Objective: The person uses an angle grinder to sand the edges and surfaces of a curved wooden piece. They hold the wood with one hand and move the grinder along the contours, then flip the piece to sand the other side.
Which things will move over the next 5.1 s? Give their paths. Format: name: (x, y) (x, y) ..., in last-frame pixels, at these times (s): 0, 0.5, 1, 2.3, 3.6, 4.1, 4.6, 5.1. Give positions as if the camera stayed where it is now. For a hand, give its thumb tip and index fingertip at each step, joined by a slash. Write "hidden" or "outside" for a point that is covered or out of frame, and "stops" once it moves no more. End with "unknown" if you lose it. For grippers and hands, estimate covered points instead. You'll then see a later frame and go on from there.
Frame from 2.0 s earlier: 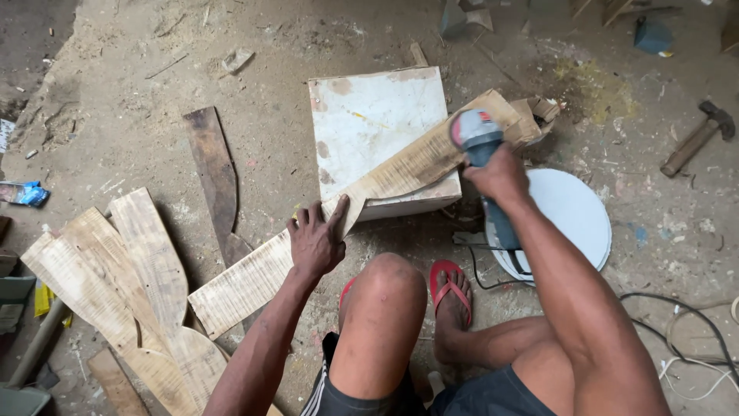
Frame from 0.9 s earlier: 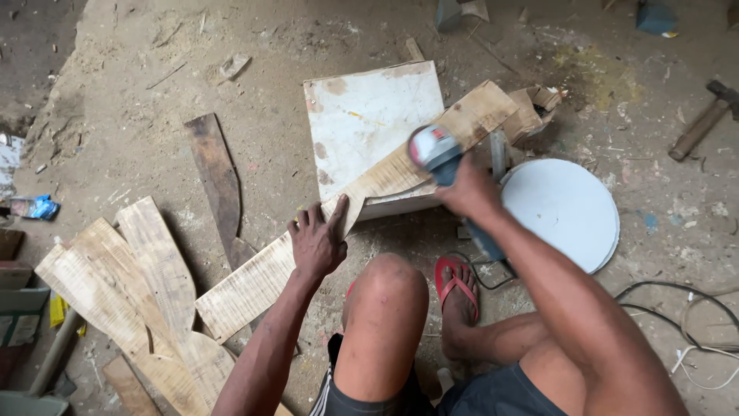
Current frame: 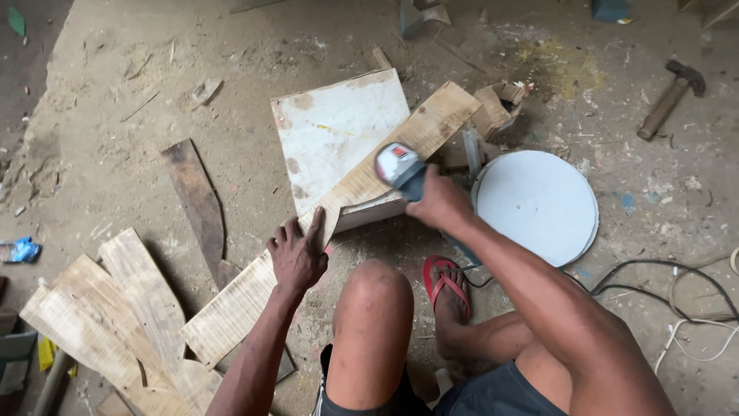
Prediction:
blue and silver angle grinder: (420, 190) (473, 147) (528, 131) (406, 190) (432, 198) (484, 158) (524, 126) (508, 128)
right hand: (408, 208)/(428, 179) (457, 160)/(484, 140) (509, 139)/(543, 125) (395, 210)/(415, 174) (424, 217)/(442, 185) (469, 170)/(494, 152) (508, 131)/(539, 116) (489, 136)/(514, 123)

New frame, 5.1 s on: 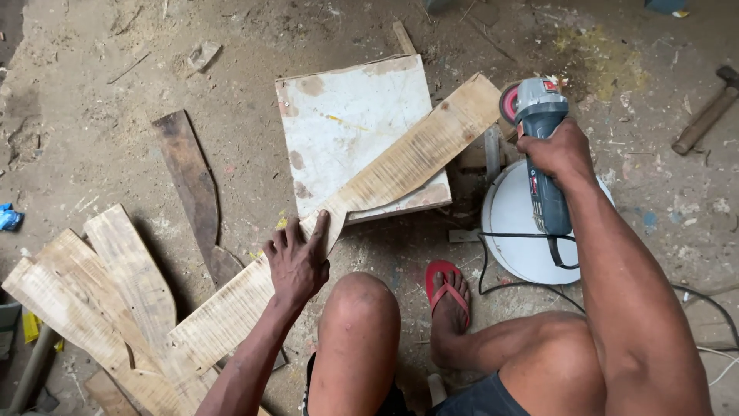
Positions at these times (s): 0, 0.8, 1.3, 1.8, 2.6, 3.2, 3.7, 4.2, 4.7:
blue and silver angle grinder: (543, 141) (459, 151) (475, 147) (432, 198) (432, 211) (401, 199) (503, 148) (542, 174) (414, 191)
curved wooden plank: (333, 211) (331, 217) (332, 217) (331, 218) (331, 225) (329, 220) (328, 219) (342, 189) (342, 195)
left hand: (316, 262)/(323, 212) (320, 263)/(324, 214) (319, 263)/(323, 213) (320, 262)/(322, 213) (322, 258)/(324, 215) (312, 256)/(321, 213) (313, 257)/(319, 213) (318, 197)/(320, 177) (340, 211)/(303, 179)
right hand: (520, 148)/(549, 135) (434, 168)/(467, 145) (450, 162)/(486, 138) (416, 220)/(447, 183) (422, 234)/(447, 202) (381, 224)/(413, 187) (476, 162)/(508, 145) (517, 190)/(530, 166) (405, 213)/(424, 181)

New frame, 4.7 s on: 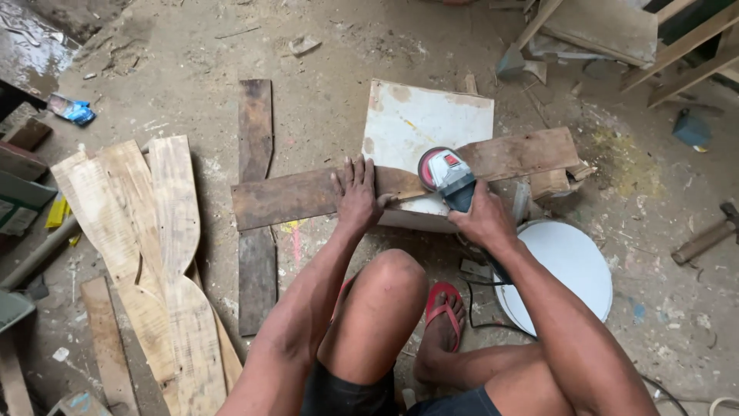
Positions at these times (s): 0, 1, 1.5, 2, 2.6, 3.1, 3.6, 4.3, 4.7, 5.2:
blue and silver angle grinder: (464, 199) (460, 189) (515, 170) (501, 163) (497, 166) (462, 182) (504, 169) (514, 191) (463, 205) (483, 210)
right hand: (452, 214)/(474, 194) (443, 205)/(471, 185) (494, 168)/(529, 166) (480, 165)/(515, 157) (470, 167)/(502, 164) (443, 190)/(471, 177) (479, 171)/(516, 169) (495, 194)/(527, 189) (444, 213)/(476, 199) (463, 222)/(494, 211)

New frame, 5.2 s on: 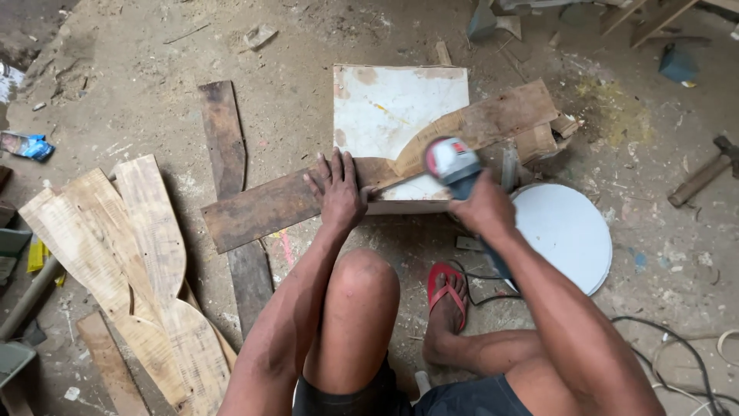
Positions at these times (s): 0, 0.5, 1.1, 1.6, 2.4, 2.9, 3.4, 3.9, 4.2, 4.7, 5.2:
blue and silver angle grinder: (466, 190) (495, 181) (502, 155) (461, 171) (479, 157) (565, 161) (454, 174) (469, 162) (499, 150) (552, 143) (526, 131)
curved wooden plank: (378, 173) (377, 174) (376, 172) (380, 172) (375, 171) (381, 164) (350, 213) stops
left hand: (373, 190)/(346, 155) (374, 190)/(346, 155) (371, 191)/(347, 156) (371, 192)/(348, 156) (370, 191)/(345, 156) (403, 187)/(399, 151) (354, 222)/(375, 197) (361, 243)/(377, 202) (362, 242)/(379, 201) (361, 247)/(377, 204) (360, 238)/(376, 203)
right hand: (447, 205)/(478, 189) (472, 191)/(508, 175) (477, 165)/(515, 154) (445, 185)/(473, 165) (457, 171)/(494, 152) (542, 164)/(570, 158) (438, 185)/(463, 164) (454, 171)/(481, 151) (477, 155)/(513, 143) (537, 146)/(571, 139) (509, 137)/(541, 125)

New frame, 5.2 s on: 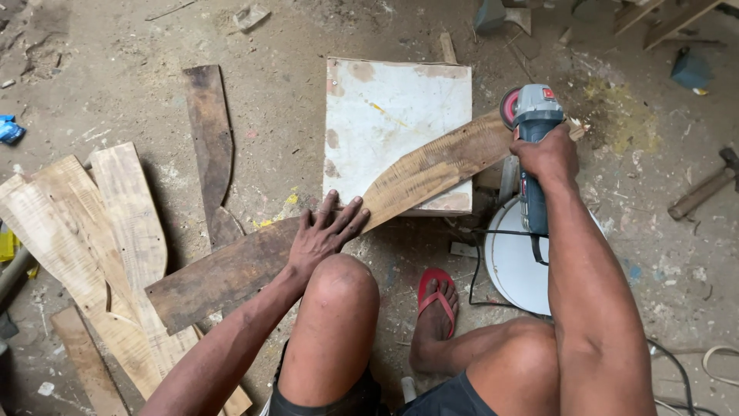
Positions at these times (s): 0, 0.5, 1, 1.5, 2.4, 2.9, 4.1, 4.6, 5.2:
blue and silver angle grinder: (535, 141) (487, 159) (456, 168) (532, 133) (499, 162) (484, 172) (506, 163) (503, 170) (456, 173)
left hand: (352, 247)/(371, 211) (354, 252)/(368, 211) (353, 255)/(370, 214) (358, 261)/(371, 210) (356, 254)/(369, 211) (353, 248)/(369, 211) (338, 237)/(375, 207) (339, 241)/(377, 208) (334, 244)/(376, 209)
right hand: (516, 147)/(551, 135) (461, 168)/(498, 155) (435, 183)/(469, 161) (510, 139)/(552, 126) (471, 170)/(510, 156) (465, 190)/(501, 164) (484, 178)/(525, 159) (485, 183)/(523, 159) (440, 188)/(472, 162)

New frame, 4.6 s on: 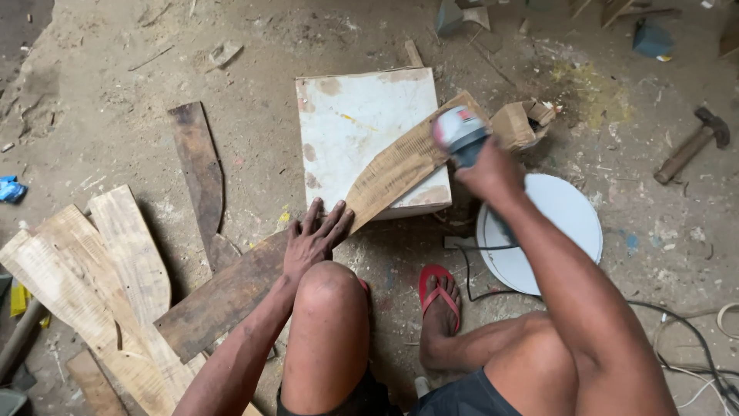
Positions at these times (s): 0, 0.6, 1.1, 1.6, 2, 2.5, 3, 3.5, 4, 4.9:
blue and silver angle grinder: (473, 158) (430, 168) (527, 133) (506, 148) (454, 168) (457, 173) (475, 180) (470, 179) (512, 141) (491, 134)
right hand: (458, 173)/(491, 146) (416, 185)/(443, 155) (509, 140)/(550, 123) (483, 152)/(521, 139) (438, 183)/(467, 156) (444, 190)/(472, 157) (460, 194)/(488, 166) (457, 195)/(483, 166) (498, 150)/(529, 133) (477, 147)/(505, 129)

